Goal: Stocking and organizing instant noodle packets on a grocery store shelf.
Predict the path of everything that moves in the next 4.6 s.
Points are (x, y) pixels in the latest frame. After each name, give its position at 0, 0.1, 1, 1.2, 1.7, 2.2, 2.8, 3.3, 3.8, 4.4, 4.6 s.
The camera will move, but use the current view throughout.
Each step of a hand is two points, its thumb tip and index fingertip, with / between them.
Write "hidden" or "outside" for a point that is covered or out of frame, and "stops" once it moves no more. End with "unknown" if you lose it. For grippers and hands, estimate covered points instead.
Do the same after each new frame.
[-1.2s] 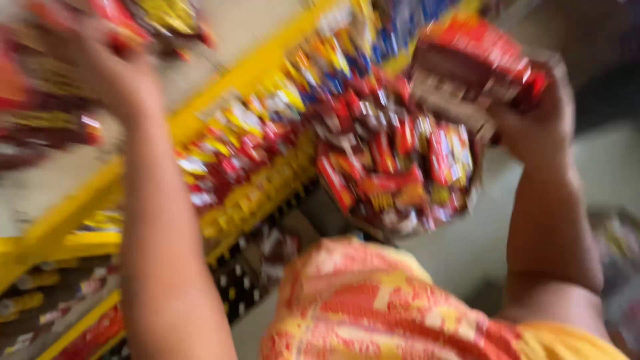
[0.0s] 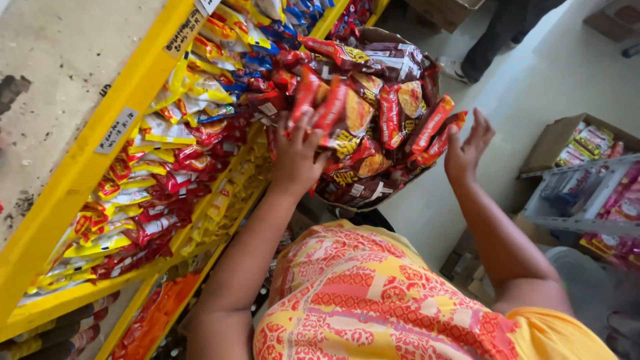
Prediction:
bunch of red and brown noodle packets: (335, 115) (341, 119) (337, 115) (337, 115) (308, 146) stops
bunch of red and brown noodle packets: (435, 135) (436, 139) (401, 148) (400, 144) (383, 179) stops
bunch of red and brown noodle packets: outside outside outside outside outside outside outside outside (164, 32) (442, 44) (425, 22)
left hand: (321, 151)/(319, 135) (330, 156)/(319, 135) (344, 152)/(337, 113) (343, 151)/(335, 111) (292, 156)/(272, 120) outside outside outside outside outside outside
right hand: (448, 130)/(476, 111) (445, 130)/(465, 112) (424, 135)/(431, 125) (425, 132)/(432, 119) (430, 93)/(434, 85) (255, 70)/(249, 28) outside outside (176, 39)/outside (471, 56)/(485, 34) (457, 37)/(469, 12)

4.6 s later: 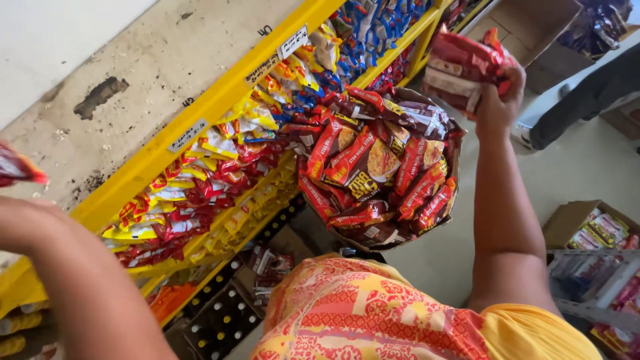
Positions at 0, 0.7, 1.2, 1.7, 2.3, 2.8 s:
bunch of red and brown noodle packets: (465, 70) (396, 94) (388, 90) (388, 90) hidden hidden
bunch of red and brown noodle packets: (18, 166) (250, 227) (319, 186) (361, 145) (334, 178) hidden
left hand: (67, 160)/outside (245, 251)/(193, 244) (316, 204)/(270, 186) (382, 199)/(367, 163) (275, 281)/(267, 275) (337, 353)/(336, 359)
right hand: (486, 88)/(500, 70) (415, 81)/(417, 61) (424, 70)/(425, 67) (379, 138)/(380, 107) (327, 140)/(313, 107) (275, 236)/(246, 237)

